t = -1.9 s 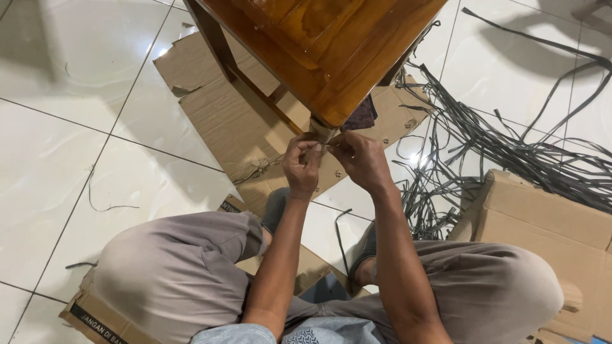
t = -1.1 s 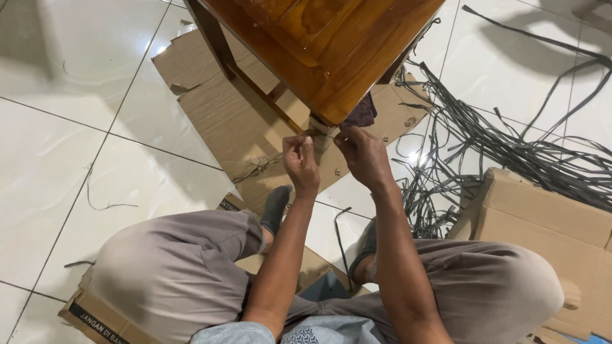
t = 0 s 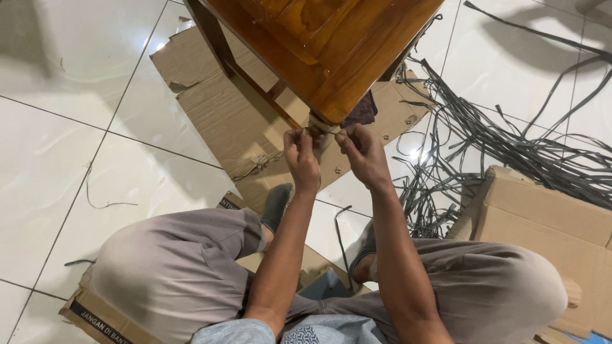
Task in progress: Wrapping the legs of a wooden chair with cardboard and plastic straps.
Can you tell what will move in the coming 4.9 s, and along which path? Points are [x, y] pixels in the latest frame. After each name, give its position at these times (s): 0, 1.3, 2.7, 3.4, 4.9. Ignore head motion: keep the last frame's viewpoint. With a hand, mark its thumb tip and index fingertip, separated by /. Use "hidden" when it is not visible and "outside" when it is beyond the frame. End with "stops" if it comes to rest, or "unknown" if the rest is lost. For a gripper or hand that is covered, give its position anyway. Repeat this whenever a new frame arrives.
left hand: [308, 132]/[311, 136] [323, 133]/[318, 133] [319, 135]/[323, 133] [325, 136]/[325, 132] [331, 138]/[331, 143]
right hand: [339, 137]/[339, 140] [330, 139]/[328, 134] [327, 140]/[328, 132] [331, 137]/[327, 134] [335, 146]/[333, 149]

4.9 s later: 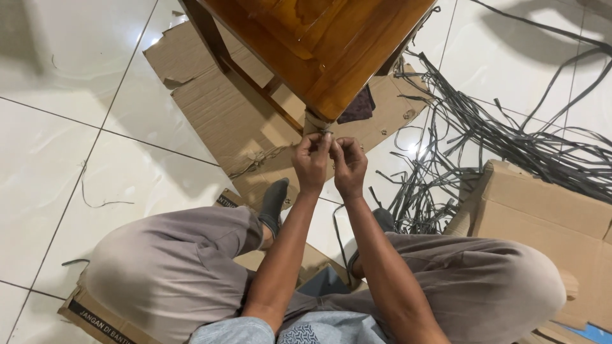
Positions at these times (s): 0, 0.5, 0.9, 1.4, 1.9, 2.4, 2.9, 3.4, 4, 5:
short black plastic strap: hidden hidden hidden hidden hidden [402, 198] [368, 175] [340, 179] [362, 142] [343, 120]
left hand: [329, 136]/[329, 141] [328, 133]/[329, 139] [329, 139]/[330, 148] [349, 195]/[347, 197] [342, 213]/[340, 213] [339, 213]/[339, 214] [337, 203]/[337, 206] [339, 173]/[337, 178] [327, 147]/[299, 124] [297, 120]/[305, 109]
right hand: [333, 143]/[331, 147] [329, 147]/[327, 152] [347, 151]/[344, 158] [368, 185]/[370, 181] [392, 190]/[397, 185] [400, 198]/[401, 195] [363, 178]/[370, 173] [344, 184]/[345, 186] [362, 131]/[362, 138] [329, 105]/[331, 114]

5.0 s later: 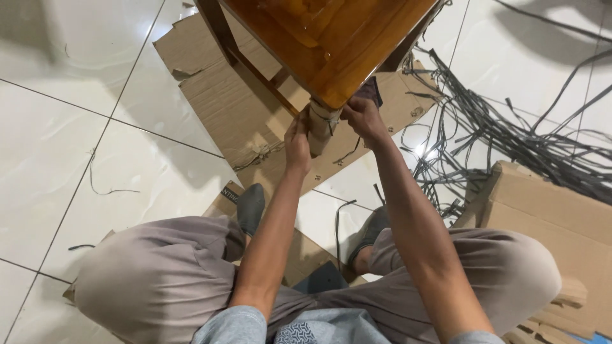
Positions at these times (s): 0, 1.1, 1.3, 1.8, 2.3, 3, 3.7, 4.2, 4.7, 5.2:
short black plastic strap: [350, 118] [315, 132] [310, 139] [312, 145] [323, 147] [325, 150] [323, 159] [324, 154] [325, 149] [322, 144]
left hand: [304, 118]/[312, 108] [300, 122]/[304, 120] [299, 131]/[301, 128] [309, 142]/[307, 137] [313, 141]/[312, 143] [331, 153]/[326, 154] [329, 161]/[324, 161] [322, 163]/[320, 155] [321, 155]/[319, 154] [306, 137]/[314, 145]
right hand: [336, 104]/[338, 112] [342, 120]/[336, 125] [341, 128]/[337, 131] [339, 134]/[336, 137] [334, 139]/[335, 143] [329, 145]/[331, 146] [323, 150]/[329, 155] [328, 148]/[331, 151] [330, 152]/[330, 149] [326, 148]/[330, 150]

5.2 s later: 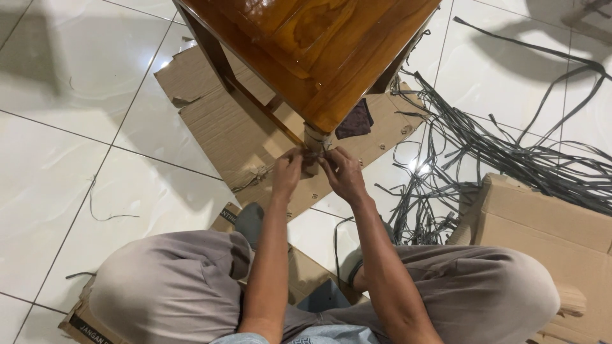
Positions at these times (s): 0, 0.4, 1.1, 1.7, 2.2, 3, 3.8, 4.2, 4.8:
left hand: [300, 150]/[307, 158] [314, 156]/[312, 155] [313, 165]/[313, 159] [315, 165]/[309, 164] [313, 162]/[309, 165] [301, 154]/[303, 148] [304, 167]/[304, 175] [306, 167]/[313, 165] [307, 166]/[310, 166]
right hand: [319, 160]/[322, 162] [320, 158]/[324, 161] [317, 162]/[322, 162] [321, 168]/[323, 162] [323, 165]/[325, 162] [330, 160]/[333, 159] [332, 153]/[336, 154] [330, 163]/[330, 164] [318, 166]/[317, 165]

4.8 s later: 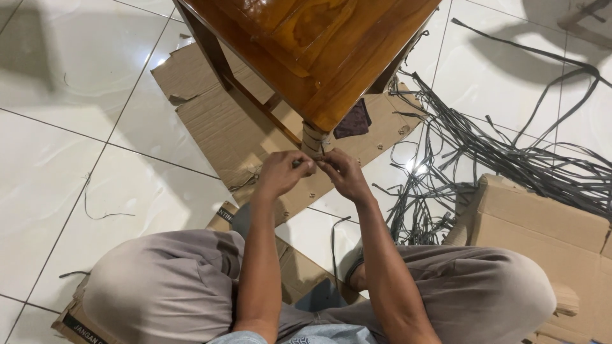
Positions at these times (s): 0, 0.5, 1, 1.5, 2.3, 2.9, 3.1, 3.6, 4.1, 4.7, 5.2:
short black plastic strap: [315, 161] [313, 152] [317, 154] [320, 151] [320, 149] [316, 152] [317, 152] [318, 153] [319, 152] [320, 150] [318, 157]
left hand: [307, 165]/[310, 165] [306, 146]/[303, 143] [317, 153]/[313, 151] [311, 154]/[312, 153] [315, 152]/[310, 158] [315, 155]/[308, 149] [315, 156]/[312, 154] [313, 155]/[308, 155] [313, 152]/[310, 152] [308, 150]/[309, 144] [320, 155]/[318, 158]
right hand: [318, 165]/[317, 164] [318, 158]/[318, 155] [320, 159]/[320, 157] [324, 157]/[323, 156] [321, 159]/[320, 156] [319, 158]/[318, 156] [320, 158]/[318, 157] [321, 158]/[317, 158] [324, 158]/[324, 155] [330, 160]/[330, 161] [320, 166]/[321, 165]

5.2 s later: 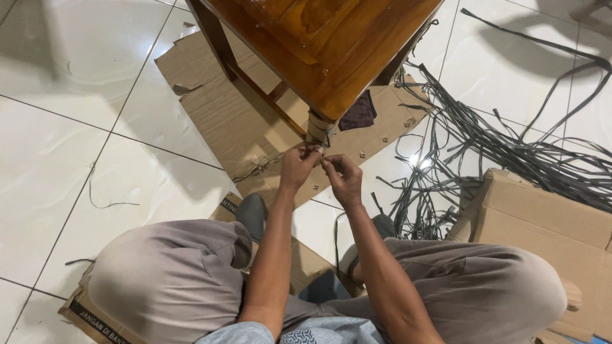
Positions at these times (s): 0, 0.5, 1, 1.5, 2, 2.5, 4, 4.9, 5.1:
short black plastic strap: hidden hidden hidden hidden [389, 200] [395, 196] [378, 162] [350, 166] [345, 171]
left hand: [323, 152]/[321, 154] [322, 149]/[323, 153] [320, 153]/[318, 161] [344, 191]/[340, 190] [344, 204]/[341, 203] [345, 203]/[343, 202] [372, 183]/[371, 178] [350, 167]/[350, 167] [346, 168]/[345, 171]
right hand: [324, 162]/[325, 161] [322, 163]/[322, 164] [332, 171]/[333, 173] [388, 192]/[393, 192] [390, 202]/[392, 200] [391, 196]/[398, 194] [378, 161]/[385, 155] [350, 167]/[348, 168] [349, 174]/[350, 177]

